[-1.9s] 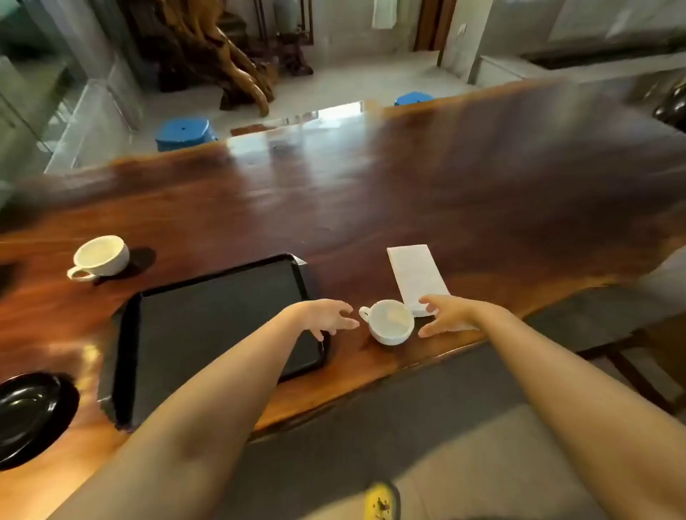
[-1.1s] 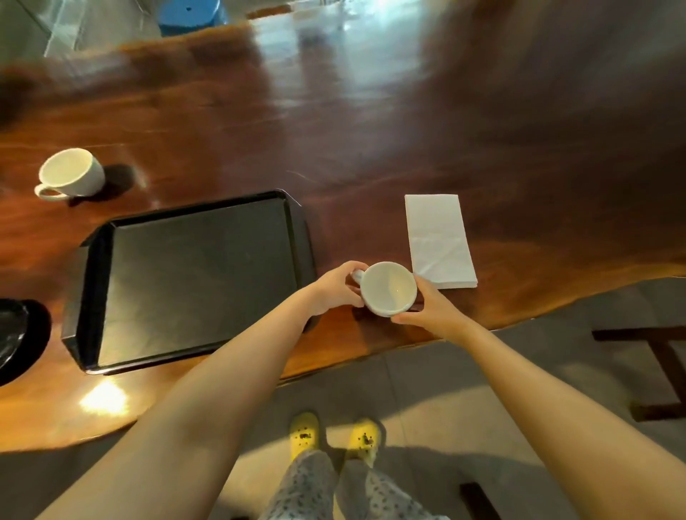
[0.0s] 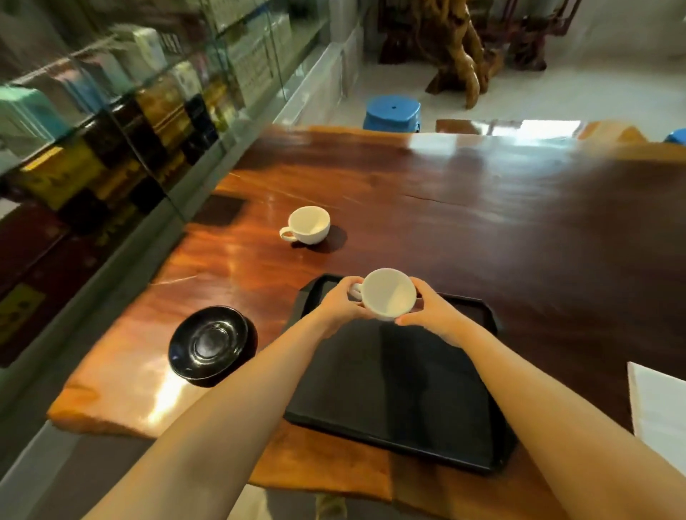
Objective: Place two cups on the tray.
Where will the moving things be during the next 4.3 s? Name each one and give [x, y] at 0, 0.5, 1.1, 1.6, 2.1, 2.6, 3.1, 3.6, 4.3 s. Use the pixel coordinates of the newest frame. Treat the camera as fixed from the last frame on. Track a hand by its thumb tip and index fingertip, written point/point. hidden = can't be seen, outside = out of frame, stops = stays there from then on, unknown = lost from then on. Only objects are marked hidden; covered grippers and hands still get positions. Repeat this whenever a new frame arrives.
small white cup: [388, 294] [357, 296] [352, 291] stops
large white cup: [309, 225] [309, 225] [309, 225] [309, 225] [309, 225] [311, 224] [317, 221] [366, 209] [445, 301]
left hand: [379, 316]/[369, 284] [348, 318]/[341, 294] [324, 311]/[315, 285] [287, 246]/[287, 240] [267, 220]/[269, 217] [291, 242]/[292, 223] [300, 236]/[302, 215] [349, 229]/[350, 200] [425, 320]/[426, 289]
right hand: [395, 324]/[398, 282] [368, 320]/[368, 285] [380, 310]/[379, 275] [368, 249]/[366, 227] [330, 227]/[333, 213] [315, 236]/[318, 213] [318, 236]/[321, 210] [369, 230]/[368, 194] [451, 334]/[457, 288]

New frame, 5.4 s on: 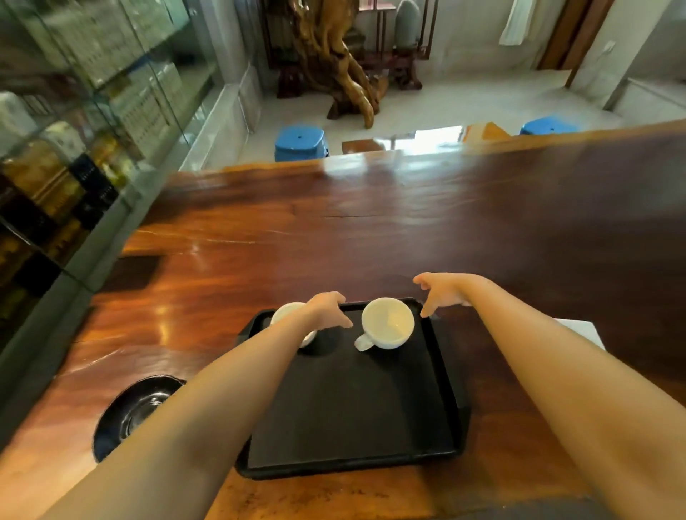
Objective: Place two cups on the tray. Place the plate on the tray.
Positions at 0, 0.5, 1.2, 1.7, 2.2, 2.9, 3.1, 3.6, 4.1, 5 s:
black plate: [136, 413] [136, 413] [136, 413] [149, 417] [158, 378] [304, 312] [361, 332] [399, 398] [399, 403] [402, 398]
left hand: [351, 323]/[342, 300] [199, 319]/[195, 313] [52, 430]/[54, 432] [119, 437]/[116, 426] [119, 399]/[129, 390] [260, 317]/[268, 313] [320, 333]/[325, 327] [362, 395]/[367, 381] [365, 405]/[366, 391] [367, 388]/[356, 385]
right hand: [423, 313]/[414, 278] [303, 280]/[298, 258] [150, 375]/[167, 356] [185, 390]/[180, 386] [194, 358]/[192, 351] [346, 304]/[337, 292] [406, 325]/[394, 311] [440, 393]/[428, 377] [429, 391]/[427, 366] [429, 373]/[436, 356]

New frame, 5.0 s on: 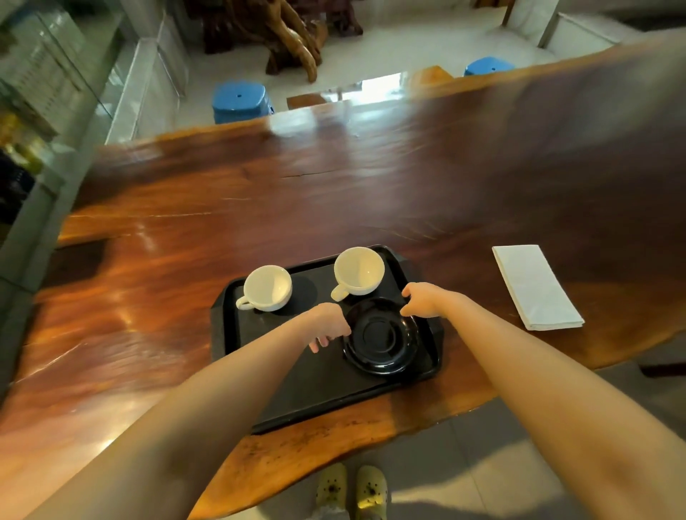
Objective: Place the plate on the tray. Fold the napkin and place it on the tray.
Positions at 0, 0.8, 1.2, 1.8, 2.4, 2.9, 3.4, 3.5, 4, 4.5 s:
white napkin: [536, 286] [536, 286] [536, 286] [548, 282] [537, 287] [537, 287] [537, 287] [537, 287] [531, 282] [535, 268]
left hand: [348, 332]/[338, 332] [403, 290]/[390, 290] [486, 279]/[471, 277] [527, 280]/[516, 271] [539, 304]/[513, 288] [547, 311]/[525, 292] [565, 329]/[540, 303] [558, 329]/[538, 306] [550, 317]/[545, 319] [546, 286]/[540, 278]
right hand: [403, 309]/[407, 294] [458, 289]/[454, 277] [529, 279]/[518, 271] [557, 283]/[544, 274] [539, 285]/[529, 260] [551, 266]/[531, 247] [515, 260]/[497, 241] [534, 273]/[514, 250] [565, 323]/[556, 320] [559, 290]/[547, 277]

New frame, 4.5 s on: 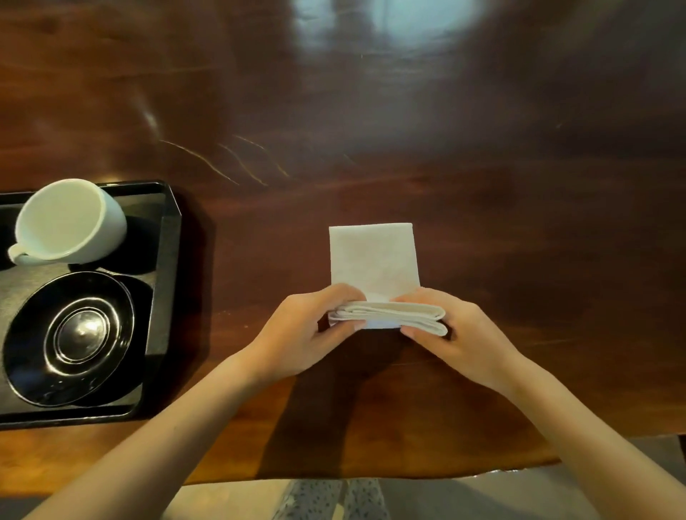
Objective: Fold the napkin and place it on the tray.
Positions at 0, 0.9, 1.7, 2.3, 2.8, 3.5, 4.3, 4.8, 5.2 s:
white napkin: [376, 279] [397, 268] [395, 266] [394, 261] [393, 257] [385, 257] [385, 257] [385, 257] [389, 251]
left hand: [366, 321]/[369, 301] [376, 226]/[362, 208] [371, 252]/[362, 219] [364, 237]/[361, 222] [358, 224]/[360, 221] [375, 248]/[370, 209] [379, 262]/[369, 220] [386, 304]/[375, 226] [347, 283]/[377, 237]
right hand: [401, 328]/[389, 302] [427, 251]/[433, 263] [418, 235]/[427, 213] [416, 222]/[414, 214] [415, 213]/[411, 207] [379, 253]/[389, 202] [396, 270]/[403, 207] [411, 288]/[393, 255] [418, 267]/[406, 255]

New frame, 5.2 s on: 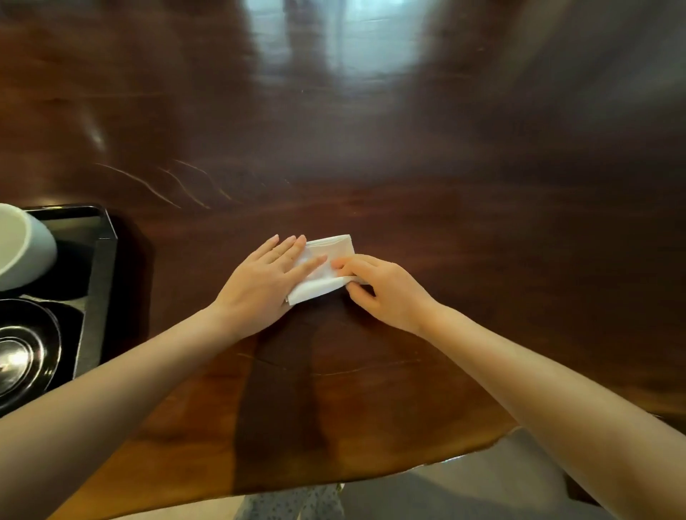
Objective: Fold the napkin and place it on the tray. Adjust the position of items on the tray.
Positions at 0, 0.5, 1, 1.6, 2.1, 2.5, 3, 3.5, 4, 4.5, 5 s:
large white cup: [21, 247] [21, 247] [21, 247] [21, 247] [21, 247] [21, 247] [21, 247] [21, 247] [21, 247] [21, 247] outside
black plate: [21, 354] [21, 354] [21, 354] [21, 354] [21, 354] [21, 354] [21, 354] [21, 354] outside outside outside
white napkin: [324, 268] [315, 255] [307, 263] [162, 237] outside outside outside outside outside stops
left hand: [287, 299]/[314, 256] [289, 266]/[310, 250] [272, 242]/[281, 257] [69, 201]/[108, 219] outside outside outside outside outside outside outside
right hand: [349, 282]/[338, 272] [340, 265]/[336, 260] [340, 221]/[340, 240] [197, 172]/[219, 199] outside outside outside outside [22, 358]/[66, 323] [3, 362]/[56, 323] outside/[23, 232]

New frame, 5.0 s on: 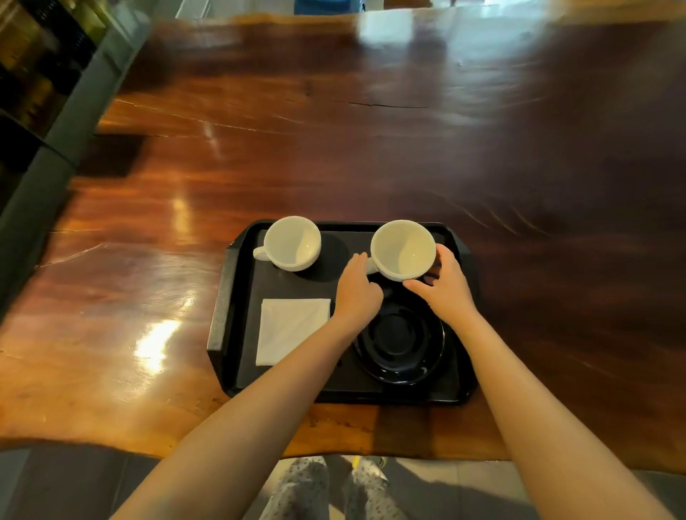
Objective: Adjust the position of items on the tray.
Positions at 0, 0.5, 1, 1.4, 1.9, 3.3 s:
black plate: [399, 339] [399, 339] [394, 335] [372, 342] stops
left hand: [370, 286]/[363, 252] [347, 276]/[345, 241] [346, 320]/[352, 296] [259, 277]/[254, 240] [264, 263]/[277, 232] [291, 360]/[278, 315]
right hand: [403, 281]/[424, 244] [398, 280]/[426, 251] [436, 297]/[427, 290] [360, 297]/[362, 271] [304, 283]/[323, 247] [375, 372]/[431, 330]

